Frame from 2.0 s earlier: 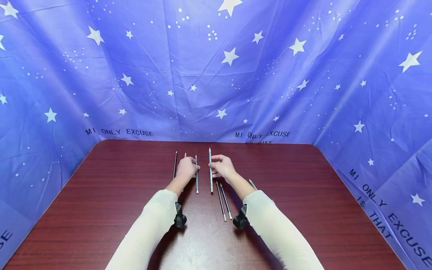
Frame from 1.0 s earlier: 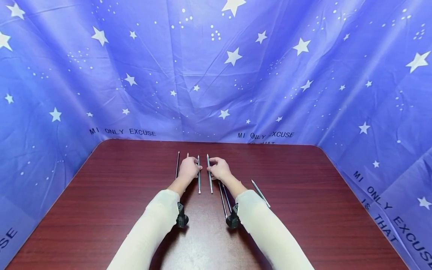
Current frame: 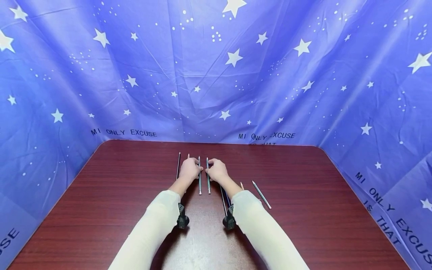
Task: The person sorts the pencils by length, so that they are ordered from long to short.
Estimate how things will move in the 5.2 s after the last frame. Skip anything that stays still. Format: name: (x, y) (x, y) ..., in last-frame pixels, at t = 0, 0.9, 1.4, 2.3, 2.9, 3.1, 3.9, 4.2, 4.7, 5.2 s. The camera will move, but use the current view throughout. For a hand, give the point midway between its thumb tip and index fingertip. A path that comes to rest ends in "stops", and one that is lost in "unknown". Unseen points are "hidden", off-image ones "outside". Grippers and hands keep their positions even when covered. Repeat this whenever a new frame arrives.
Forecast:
left hand: (204, 165) (204, 165) (207, 165) (216, 177) (223, 193) (225, 195) (227, 197) (227, 198) (225, 195) (224, 195)
right hand: (209, 167) (209, 167) (212, 166) (223, 176) (228, 190) (229, 192) stops

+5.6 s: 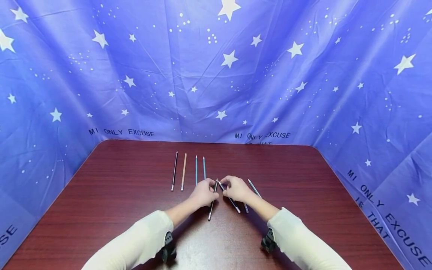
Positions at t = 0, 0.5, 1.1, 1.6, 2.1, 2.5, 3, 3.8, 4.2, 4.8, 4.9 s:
black striped pencil: (213, 200) (213, 197) (215, 195) (215, 192) (214, 188) (213, 178) (214, 173) (215, 175) stops
dark blue pencil: (229, 197) (228, 193) (226, 191) (227, 190) (229, 188) (231, 188) (231, 187) (232, 185) (233, 183) stops
left hand: (219, 192) (217, 187) (217, 185) (216, 183) (215, 177) (215, 168) (216, 164) (217, 167) stops
right hand: (225, 189) (225, 183) (225, 182) (227, 181) (229, 179) (231, 178) (232, 178) (232, 176) (233, 174) stops

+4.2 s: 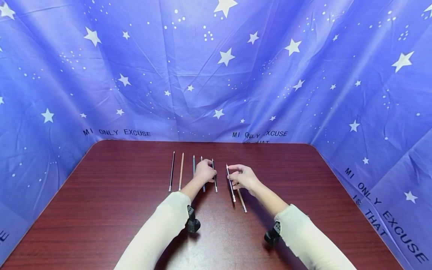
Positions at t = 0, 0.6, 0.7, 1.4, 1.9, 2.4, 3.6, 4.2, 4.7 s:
dark blue pencil: (231, 183) (230, 181) (230, 181) (227, 176) (224, 175) (223, 175) (220, 176) stops
right hand: (231, 174) (231, 172) (231, 172) (228, 167) (225, 166) (224, 166) stops

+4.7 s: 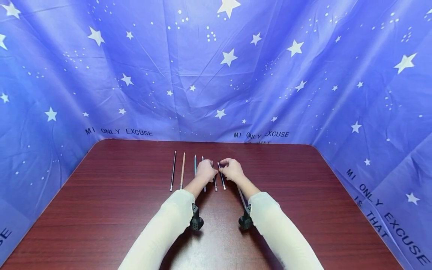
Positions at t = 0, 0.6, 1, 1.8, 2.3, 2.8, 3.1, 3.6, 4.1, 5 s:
short orange pencil: (242, 197) (242, 197) (242, 197) (242, 197) (242, 197) (241, 197) (238, 197) (238, 196) (234, 192) (227, 189)
short teal pencil: (256, 189) (256, 189) (256, 189) (256, 189) (259, 197) (259, 195) (258, 195) (256, 191) (252, 187) (240, 187)
left hand: (218, 169) (218, 168) (220, 169) (240, 190) (244, 193) (244, 195) (242, 195) (244, 189) (239, 185) (228, 181)
right hand: (223, 167) (226, 165) (231, 166) (251, 179) (253, 185) (253, 186) (253, 187) (253, 183) (249, 179) (239, 177)

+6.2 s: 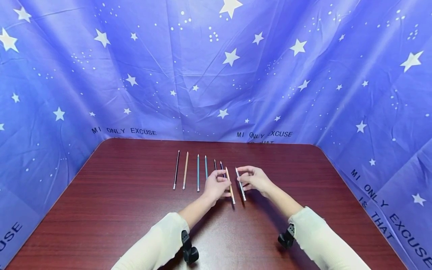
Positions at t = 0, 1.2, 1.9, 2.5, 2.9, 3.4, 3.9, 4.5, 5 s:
short orange pencil: (230, 185) (233, 174) (234, 173) (235, 174) stops
short teal pencil: (241, 184) (246, 179) (248, 177) (251, 175) (253, 174) (255, 173) (253, 172) (248, 173) (246, 175)
left hand: (231, 178) (235, 167) (236, 166) (236, 167) (237, 168) stops
right hand: (241, 176) (246, 172) (249, 169) (252, 166) (254, 166) (256, 165) (254, 164) (249, 166) (247, 168)

